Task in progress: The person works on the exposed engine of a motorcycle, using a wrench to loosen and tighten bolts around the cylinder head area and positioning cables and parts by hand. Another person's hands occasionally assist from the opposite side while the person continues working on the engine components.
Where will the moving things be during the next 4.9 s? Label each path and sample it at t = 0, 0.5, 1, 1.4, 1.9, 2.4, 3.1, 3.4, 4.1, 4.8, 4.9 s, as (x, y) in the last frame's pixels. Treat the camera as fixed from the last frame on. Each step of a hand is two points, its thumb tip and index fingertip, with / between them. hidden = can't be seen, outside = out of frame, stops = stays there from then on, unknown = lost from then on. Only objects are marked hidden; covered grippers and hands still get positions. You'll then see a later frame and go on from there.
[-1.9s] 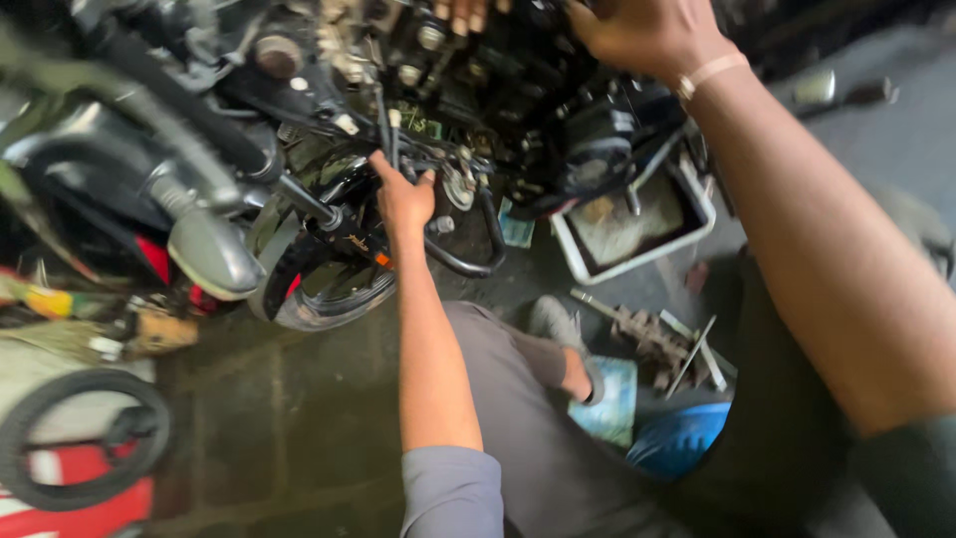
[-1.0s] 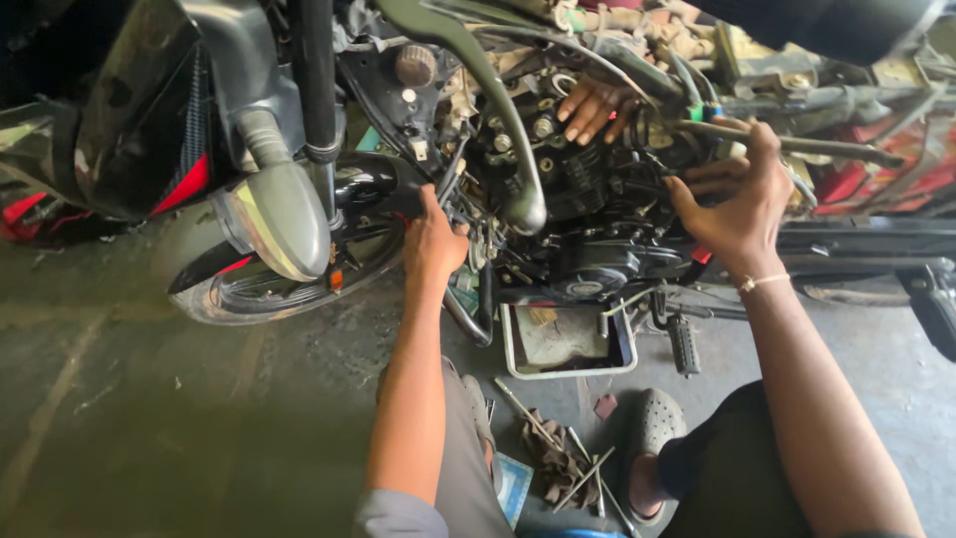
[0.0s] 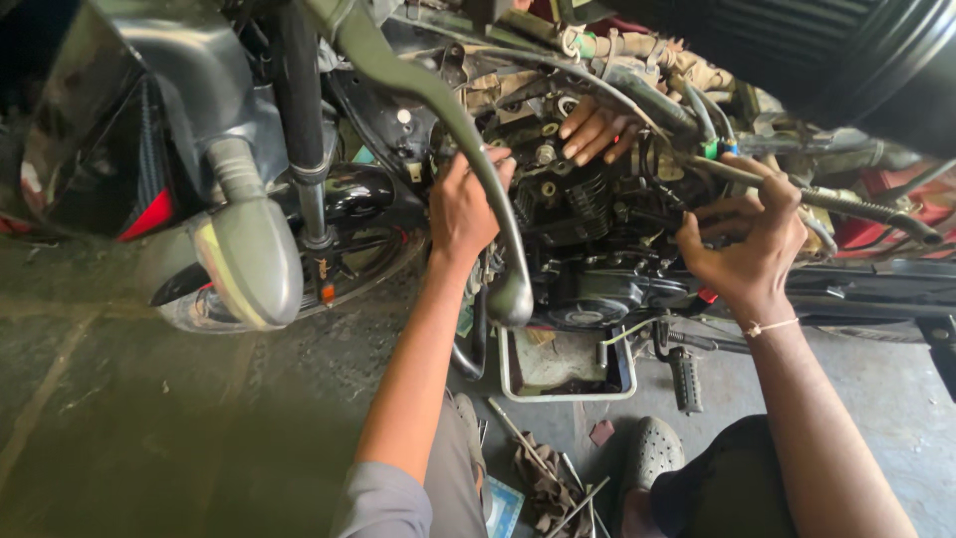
left hand: (511, 164)/(503, 153) (502, 146)/(485, 171) (501, 150)/(497, 187) (499, 151)/(499, 192) (498, 150)/(499, 183) (498, 148)/(500, 183) (499, 149)/(499, 186) (500, 150)/(496, 178) (516, 156)/(499, 186) (518, 173)/(500, 194) (509, 166)/(494, 188)
right hand: (686, 212)/(755, 163) (685, 214)/(756, 180) (680, 216)/(748, 172) (681, 215)/(747, 172) (682, 214)/(747, 168) (685, 213)/(750, 168) (682, 217)/(749, 174) (682, 217)/(749, 178) (680, 215)/(752, 184) (678, 214)/(749, 178) (679, 213)/(747, 186)

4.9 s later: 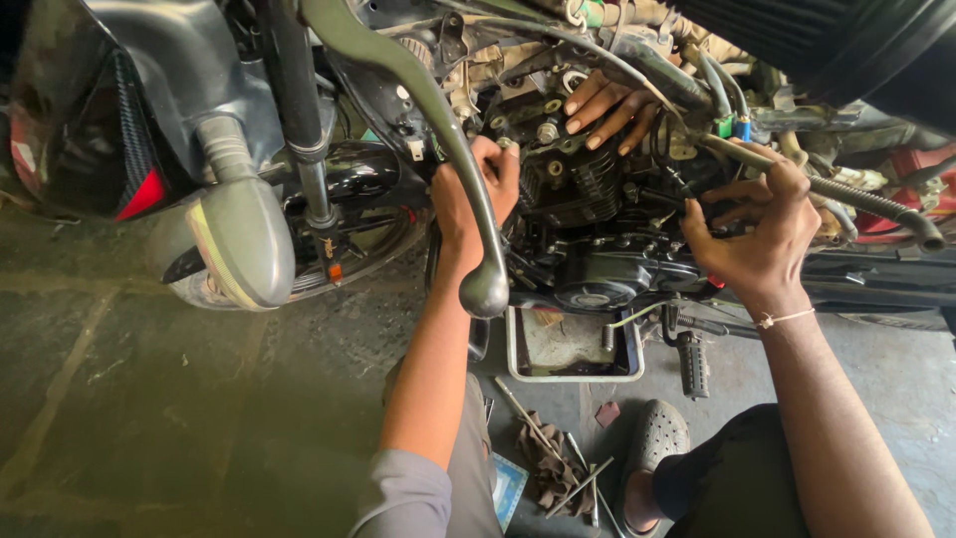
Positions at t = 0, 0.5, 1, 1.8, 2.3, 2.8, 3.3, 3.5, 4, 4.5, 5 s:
left hand: (515, 145)/(499, 168) (496, 147)/(493, 162) (503, 146)/(496, 160) (505, 138)/(497, 172) (521, 130)/(501, 164) (518, 140)/(499, 170) (513, 158)/(498, 165) (493, 180)/(491, 162) (493, 169)/(490, 157) (488, 164)/(494, 156) (511, 142)/(488, 132)

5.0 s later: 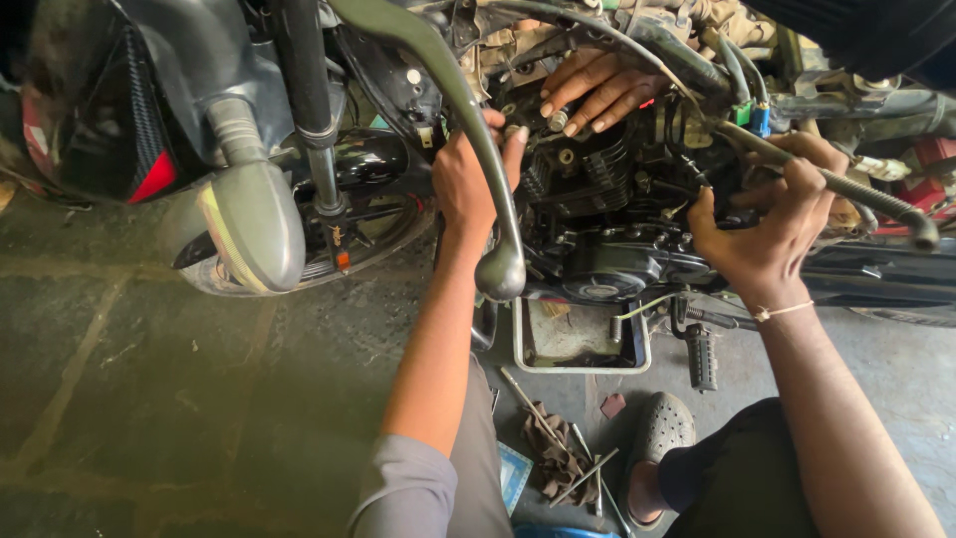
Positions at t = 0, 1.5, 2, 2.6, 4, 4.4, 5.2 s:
grey rubber hose with coiled spring sleeve: (831, 179) (797, 204) (798, 203) (806, 204) (773, 209) (640, 169) (664, 189)
left hand: (522, 130)/(499, 120) (521, 126)/(501, 157) (529, 121)/(509, 153) (526, 120)/(508, 156) (530, 122)/(505, 153) (525, 126)/(512, 145) (547, 144)/(525, 105)
right hand: (710, 182)/(785, 145) (697, 193)/(744, 174) (693, 193)/(744, 171) (695, 192)/(749, 171) (666, 199)/(733, 178) (554, 235)/(557, 216) (622, 128)/(651, 105)

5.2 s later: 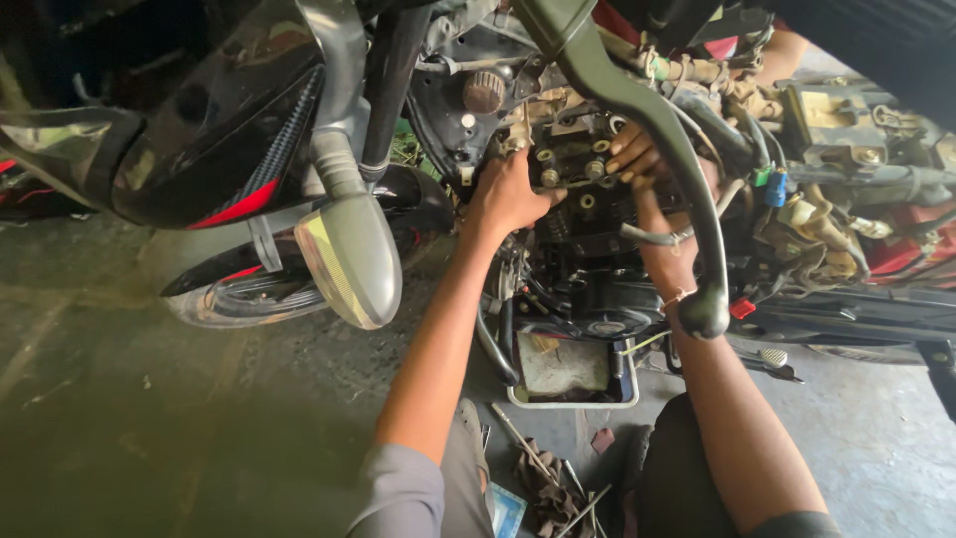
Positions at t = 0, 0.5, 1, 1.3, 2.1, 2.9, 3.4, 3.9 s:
left hand: (564, 191)/(541, 154) (570, 179)/(540, 153) (572, 177)/(532, 157) (571, 161)/(536, 165) (570, 167)/(544, 168) (566, 175)/(540, 180) (567, 176)/(538, 175) (568, 168)/(538, 184)
right hand: (637, 182)/(664, 163) (629, 176)/(647, 170) (634, 178)/(655, 173) (634, 181)/(656, 175) (594, 183)/(628, 133) (622, 185)/(625, 137) (628, 183)/(632, 142) (628, 175)/(625, 142)

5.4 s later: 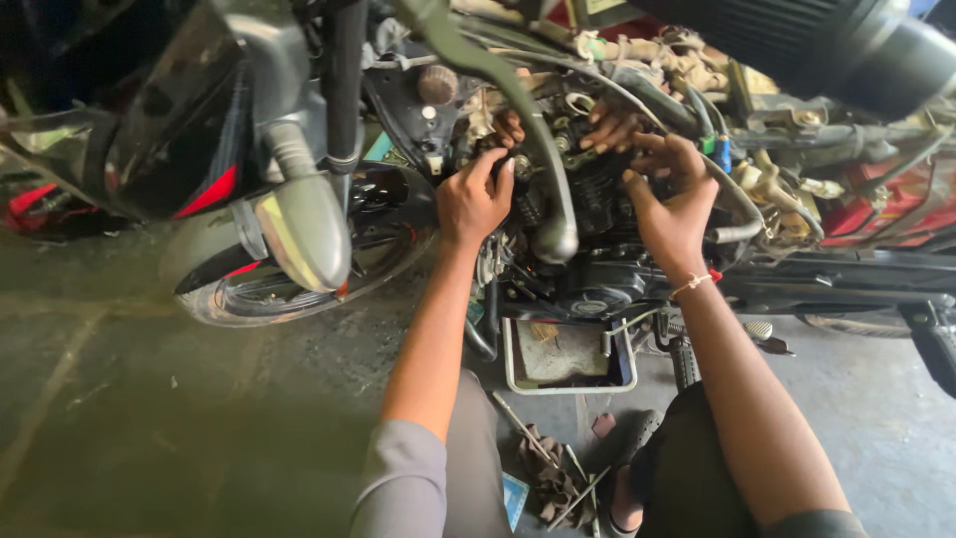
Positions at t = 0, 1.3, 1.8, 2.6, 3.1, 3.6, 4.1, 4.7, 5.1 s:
grey rubber hose with coiled spring sleeve: (732, 187) (765, 222) (768, 222) (765, 223) (762, 223) stops
left hand: (509, 161)/(504, 151) (529, 184)/(527, 167) (517, 177)/(519, 167) (513, 171)/(510, 151) (516, 171)/(515, 155) (516, 171)/(518, 154) (525, 171)/(513, 151) stops
right hand: (632, 177)/(656, 136) (628, 195)/(718, 132) (631, 193)/(722, 129) (631, 194)/(725, 132) (630, 196)/(718, 132) stops

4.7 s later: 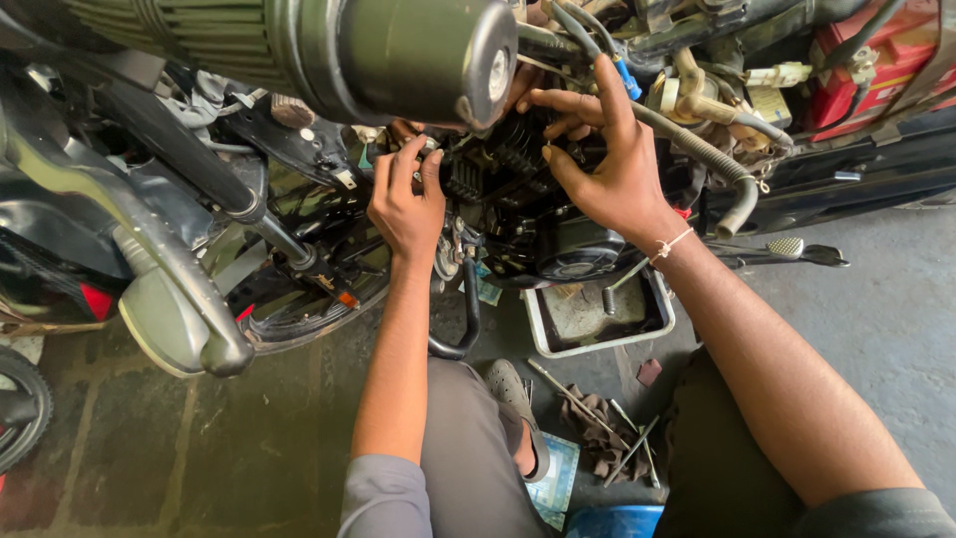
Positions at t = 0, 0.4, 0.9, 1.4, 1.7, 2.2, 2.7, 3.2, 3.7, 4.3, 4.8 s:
left hand: (437, 149)/(421, 137) (440, 152)/(422, 137) (435, 154)/(424, 140) (438, 151)/(428, 138) (399, 154)/(399, 149) (425, 160)/(406, 148) (419, 157)/(404, 145) (433, 157)/(417, 147) (424, 152)/(411, 146) (419, 160)/(408, 159) (443, 154)/(415, 142)
right hand: (553, 148)/(606, 53) (554, 150)/(607, 53) (553, 150)/(606, 53) (553, 151)/(606, 55) (556, 151)/(606, 56) (555, 153)/(605, 58) (538, 156)/(633, 46) (538, 157)/(631, 48) (539, 158)/(627, 48) stops

